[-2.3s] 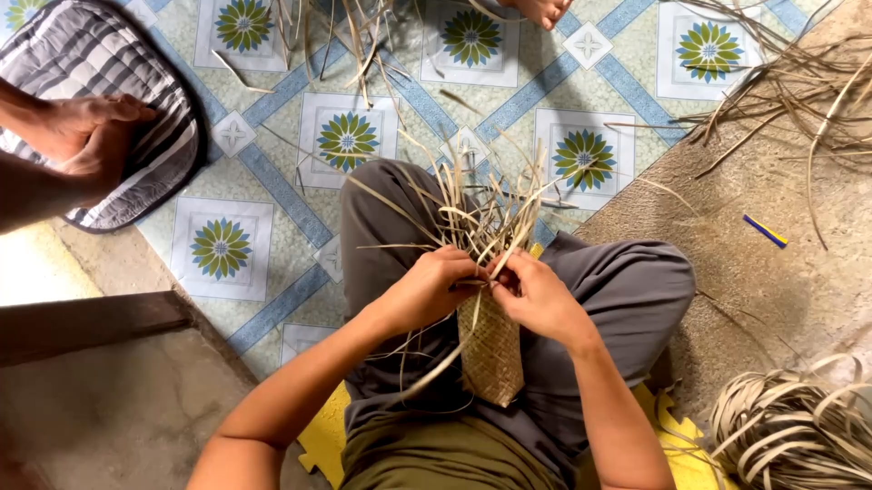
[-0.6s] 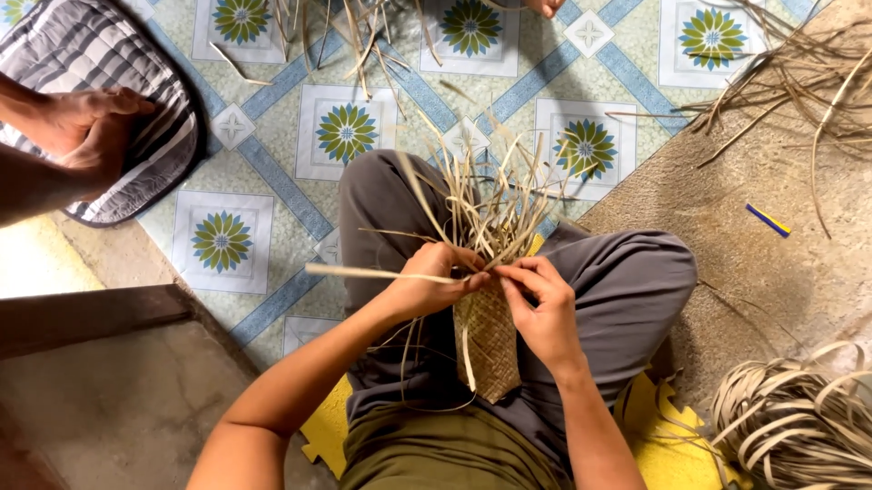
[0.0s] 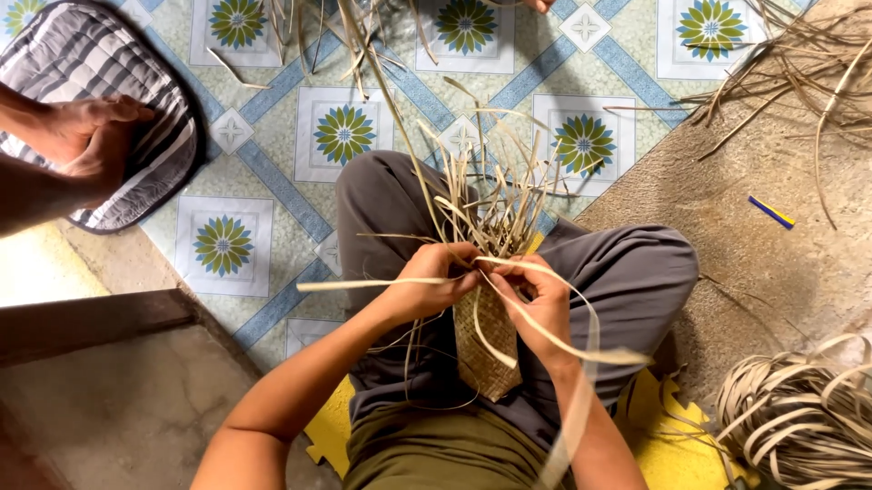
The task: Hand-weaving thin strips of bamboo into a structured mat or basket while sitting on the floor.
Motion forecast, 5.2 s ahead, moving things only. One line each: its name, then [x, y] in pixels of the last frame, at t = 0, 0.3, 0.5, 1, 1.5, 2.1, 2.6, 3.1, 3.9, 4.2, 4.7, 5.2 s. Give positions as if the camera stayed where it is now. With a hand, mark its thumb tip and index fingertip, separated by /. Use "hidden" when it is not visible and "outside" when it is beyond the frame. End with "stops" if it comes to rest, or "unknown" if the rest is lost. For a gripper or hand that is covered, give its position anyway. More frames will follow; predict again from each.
left hand: [481, 278]/[486, 272] [476, 271]/[489, 272] [477, 270]/[490, 275] [477, 282]/[490, 282] [487, 267]/[488, 256] [496, 286]/[489, 279] [495, 290]/[487, 285] [493, 285]/[487, 281] [496, 283]/[497, 276] [488, 278]/[485, 279] [489, 302]/[491, 269] [490, 285]/[492, 249]
right hand: [490, 276]/[493, 271] [499, 282]/[496, 279] [505, 278]/[497, 277] [500, 275]/[504, 257] [483, 306]/[470, 294] [515, 281]/[507, 265] [497, 293]/[506, 275] [500, 285]/[501, 276] [505, 276]/[520, 267] [487, 283]/[523, 249] [477, 285]/[503, 261] [509, 277]/[509, 280]

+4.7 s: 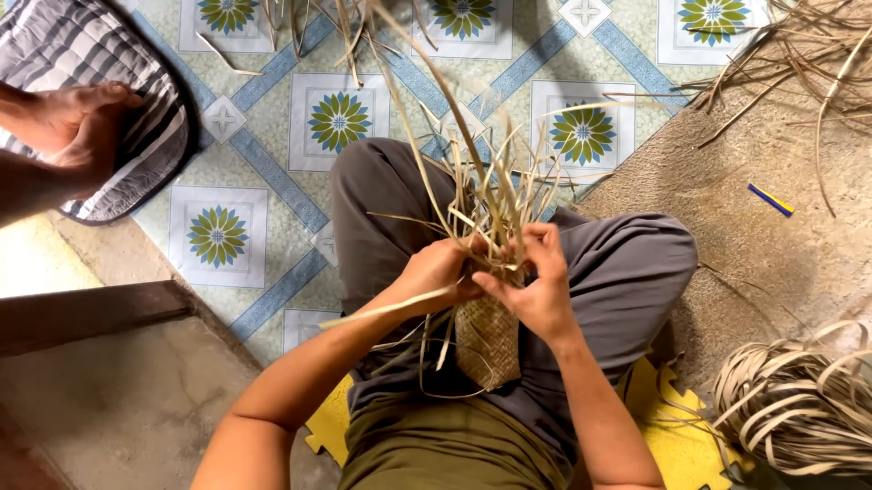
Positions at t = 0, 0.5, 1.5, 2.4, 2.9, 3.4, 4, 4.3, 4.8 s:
left hand: [488, 292]/[490, 259] [489, 275]/[491, 238] [478, 292]/[472, 270] [485, 278]/[485, 272] [478, 278]/[480, 271] [482, 275]/[476, 270] [479, 288]/[476, 280] [485, 287]/[479, 279] [478, 278]/[473, 271]
right hand: [476, 275]/[502, 251] [508, 267]/[508, 270] [485, 281]/[482, 267] [495, 266]/[510, 251] [502, 265]/[524, 236] [486, 294]/[516, 285] [489, 296]/[517, 294] [498, 271]/[499, 272] [470, 317]/[467, 313]

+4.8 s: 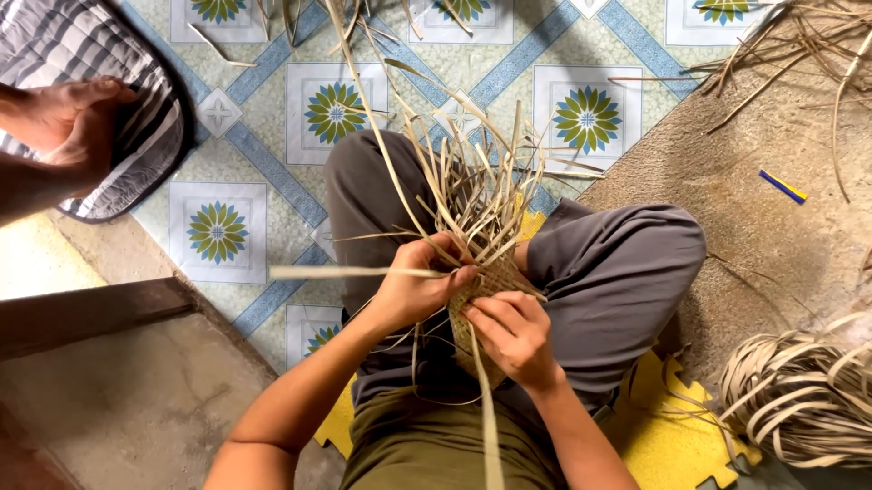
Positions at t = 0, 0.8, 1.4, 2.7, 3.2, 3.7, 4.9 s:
right hand: [466, 314]/[464, 310] [486, 279]/[483, 268] [490, 285]/[487, 270] [480, 281]/[482, 277] [488, 269]/[495, 257] [480, 278]/[487, 275] [467, 297]/[479, 275]

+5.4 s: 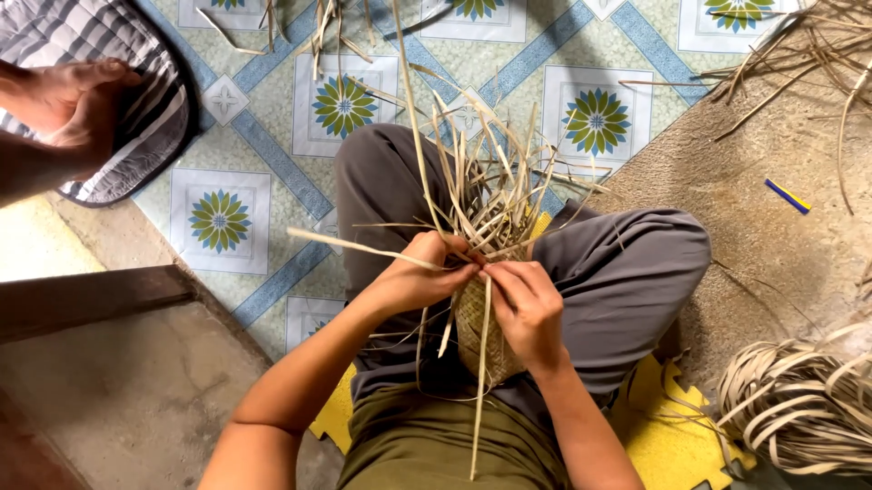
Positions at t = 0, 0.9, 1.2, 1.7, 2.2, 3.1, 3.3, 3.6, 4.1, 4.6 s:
left hand: [480, 273]/[478, 271] [489, 272]/[482, 272] [487, 275]/[482, 273] [487, 282]/[486, 270] [486, 272]/[474, 240] [490, 277]/[470, 251] [490, 275]/[477, 266] [491, 267]/[478, 263] [497, 266]/[480, 250] [490, 273]/[492, 257]
right hand: [483, 271]/[483, 265] [492, 283]/[494, 279] [484, 291]/[483, 295] [510, 272]/[496, 264] [499, 259]/[502, 260] [499, 279]/[509, 266] [502, 277]/[504, 270] [506, 299]/[510, 292] [551, 385]/[559, 378] [118, 378]/[83, 398]

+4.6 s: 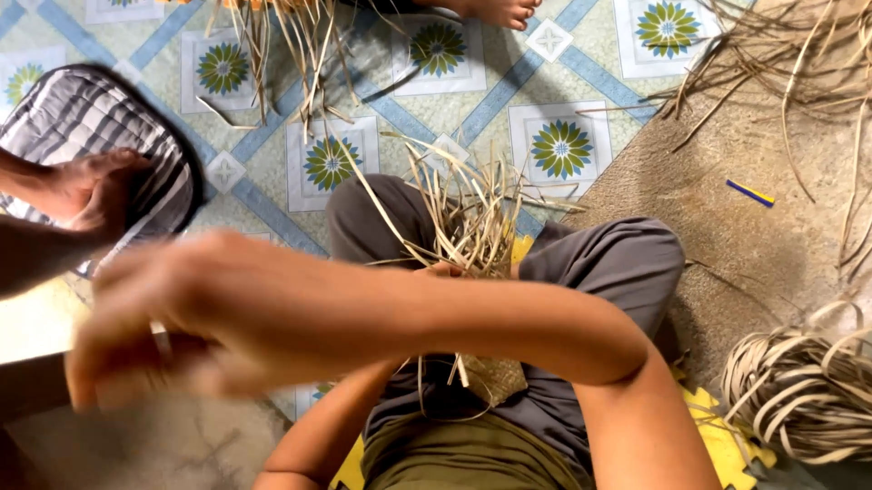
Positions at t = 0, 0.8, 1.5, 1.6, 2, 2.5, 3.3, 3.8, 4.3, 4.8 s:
left hand: [474, 288]/[474, 272] [470, 280]/[465, 276] [464, 276]/[459, 275] [466, 277]/[461, 279] stops
right hand: [131, 388]/[102, 401] [511, 299]/[511, 284] [497, 301]/[499, 304] [498, 300]/[502, 295] [497, 299]/[475, 301] [480, 300]/[481, 303] [483, 291]/[487, 290] [487, 281]/[483, 280] [482, 286]/[483, 282] [478, 288]/[478, 277]

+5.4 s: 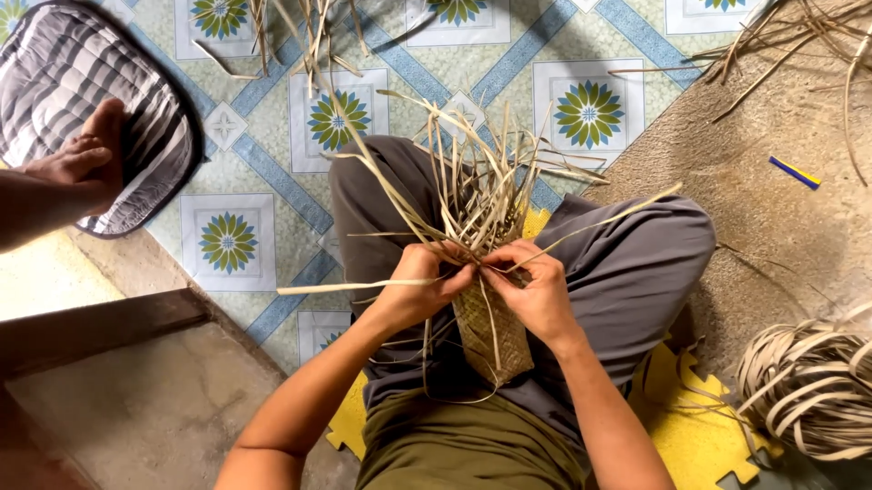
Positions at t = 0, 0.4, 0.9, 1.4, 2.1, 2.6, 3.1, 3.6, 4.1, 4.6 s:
left hand: [476, 270]/[474, 265] [479, 269]/[474, 265] [474, 273]/[470, 267] [479, 269]/[467, 269] [484, 277]/[484, 274] [487, 279]/[487, 278] [482, 275]/[485, 269] [481, 274]/[477, 263] [483, 265]/[476, 254] [478, 266]/[482, 259]
right hand: [484, 269]/[483, 261] [477, 274]/[482, 276] [462, 287]/[467, 291] [481, 288]/[478, 271] [487, 274]/[497, 270] [500, 275]/[493, 268] [495, 274]/[493, 268] [494, 272]/[490, 269] [494, 266]/[490, 266] [493, 260]/[487, 262]

